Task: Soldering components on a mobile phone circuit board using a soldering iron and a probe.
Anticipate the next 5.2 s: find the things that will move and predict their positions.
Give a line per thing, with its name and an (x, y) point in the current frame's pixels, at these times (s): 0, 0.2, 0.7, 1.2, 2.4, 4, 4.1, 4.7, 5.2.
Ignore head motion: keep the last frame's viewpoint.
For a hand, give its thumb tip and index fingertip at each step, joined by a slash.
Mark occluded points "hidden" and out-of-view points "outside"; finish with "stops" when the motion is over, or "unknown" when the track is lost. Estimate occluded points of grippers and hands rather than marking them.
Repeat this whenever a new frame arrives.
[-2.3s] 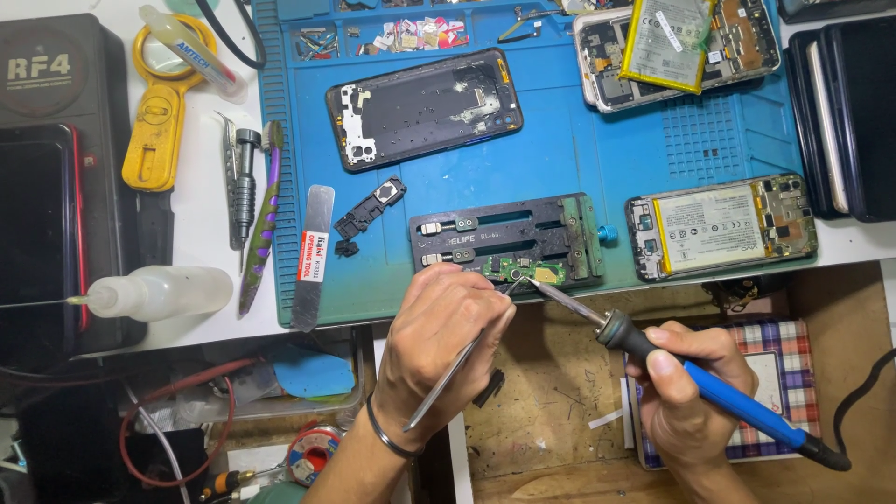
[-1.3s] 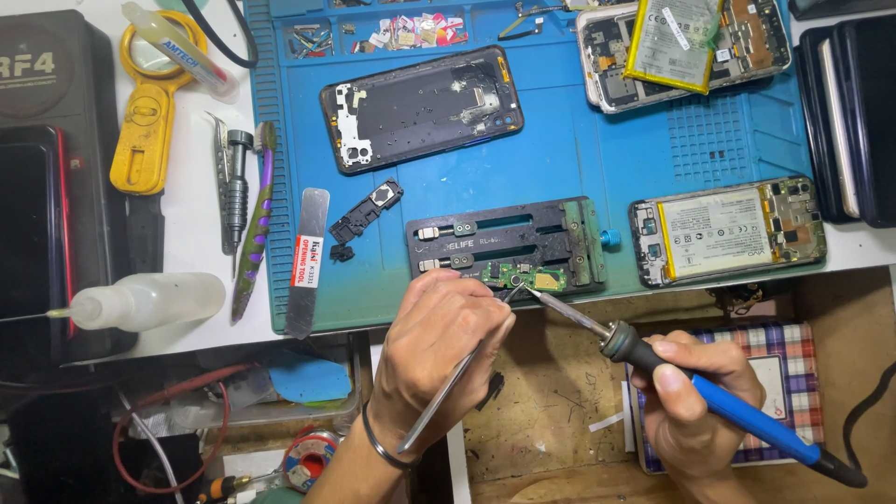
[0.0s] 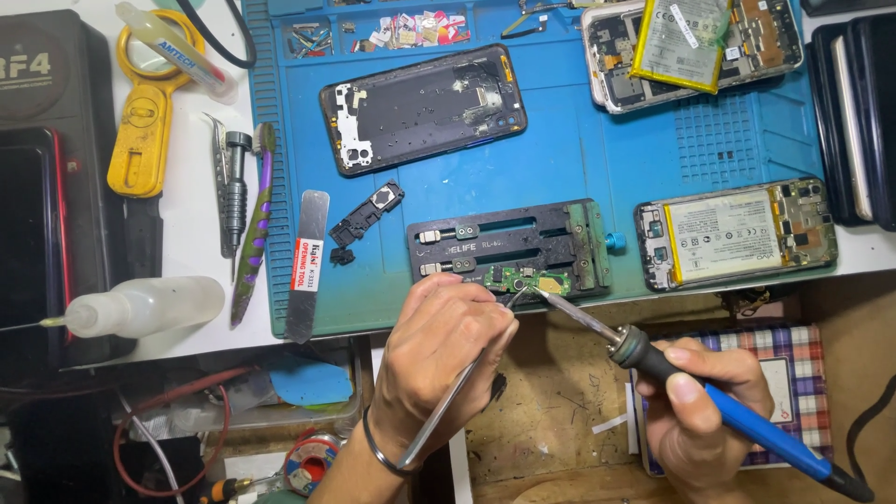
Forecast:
blue-handled soldering iron: (693, 386) (689, 388) (694, 390) (679, 412) (681, 403) (688, 398) (684, 391) stops
curved metal tweezers: (456, 385) (463, 377) (482, 341) (489, 325) stops
left hand: (507, 322)/(504, 329) (509, 315)/(505, 324) (516, 307)/(508, 310) (516, 300)/(506, 307) stops
right hand: (677, 383)/(677, 366) (675, 386)/(676, 368) (682, 385)/(671, 361) (665, 391)/(686, 396) (672, 394)/(667, 382) (681, 395)/(664, 370) (675, 393)/(661, 362) stops

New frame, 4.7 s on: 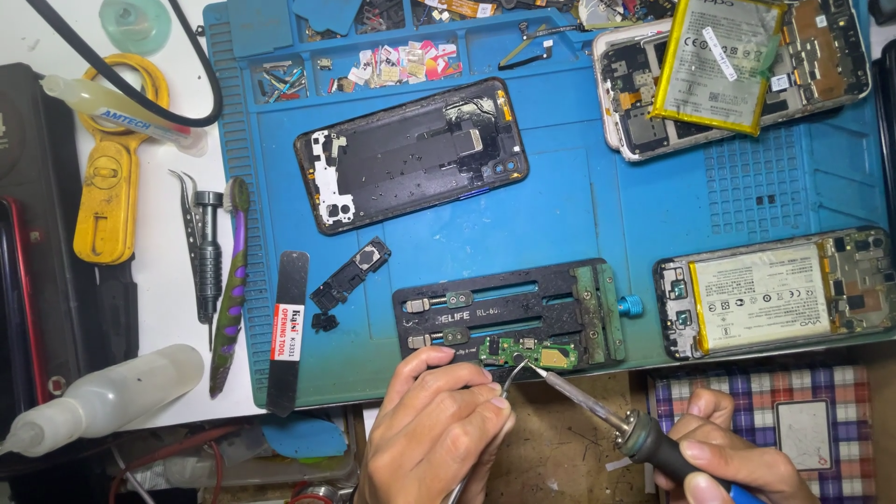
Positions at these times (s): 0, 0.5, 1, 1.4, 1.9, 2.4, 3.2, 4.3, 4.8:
right hand: (698, 478)/(688, 442) (696, 480)/(684, 445) (706, 480)/(680, 454) (696, 478)/(683, 448) (692, 474)/(671, 453) stops

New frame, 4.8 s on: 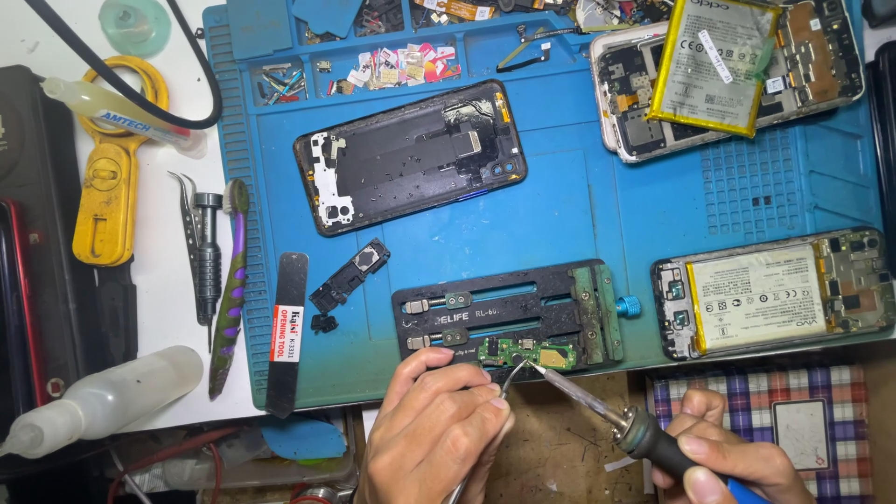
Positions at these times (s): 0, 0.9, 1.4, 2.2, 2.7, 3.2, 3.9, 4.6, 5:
blue-handled soldering iron: (707, 477) (710, 479) (711, 480) (757, 481) (800, 457) (803, 435) (808, 405) (712, 472) (711, 457)
curved metal tweezers: (483, 440) (483, 440) (484, 440) (435, 464) (352, 470) (511, 460) (526, 458) hidden hidden
left hand: (511, 414)/(508, 413) (510, 414)/(507, 416) (510, 414)/(507, 417) (428, 473)/(430, 463) (379, 427)/(377, 409) (522, 444)/(511, 369) (521, 370)/(506, 362) (544, 466)/outside (529, 448)/(511, 425)
right hand: (695, 469)/(675, 455) (699, 476)/(683, 449) (701, 468)/(679, 463) (744, 477)/(732, 435) (765, 432)/(735, 399) unknown

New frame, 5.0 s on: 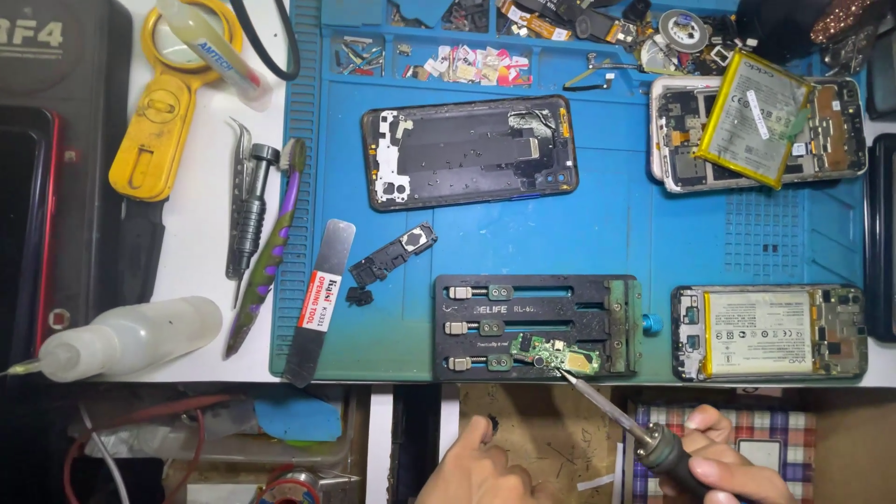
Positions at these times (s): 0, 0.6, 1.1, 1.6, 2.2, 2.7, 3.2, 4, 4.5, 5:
left hand: (524, 457)/(503, 434) (534, 489)/(523, 461) (519, 443)/(504, 431) (522, 453)/(508, 437) outside (531, 493)/outside outside (528, 493)/(512, 501) (516, 481)/(508, 469) (526, 493)/(523, 476)
right hand: (722, 488)/(706, 456) (711, 477)/(699, 454) (713, 481)/(696, 452) (712, 466)/(732, 439) (712, 482)/(696, 453) (703, 482)/(691, 449) (708, 457)/(735, 465) (703, 482)/(687, 456) (700, 469)/(724, 445) (708, 486)/(688, 456)

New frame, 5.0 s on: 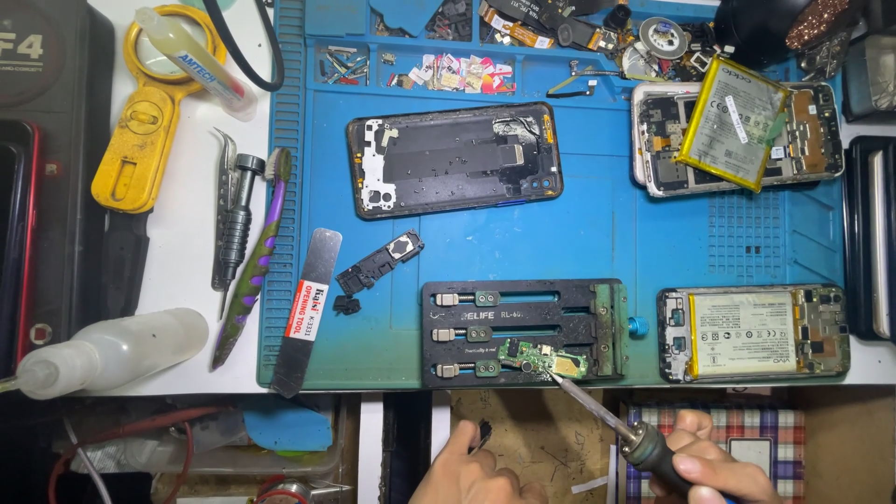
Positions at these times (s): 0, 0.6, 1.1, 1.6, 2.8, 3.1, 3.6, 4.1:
blue-handled soldering iron: (686, 483) (684, 485) (684, 484) (683, 485) outside outside outside outside
curved metal tweezers: hidden hidden hidden hidden hidden outside (257, 285) (300, 291)
left hand: (523, 498)/(520, 481) outside outside outside outside outside (282, 359)/(262, 270) (344, 324)/(349, 290)
right hand: (703, 486)/(682, 456) (691, 487)/(674, 461) (691, 485)/(674, 459) (693, 486)/(674, 459) outside/(764, 491) (825, 498)/(797, 457) outside/(789, 463) outside/(817, 495)

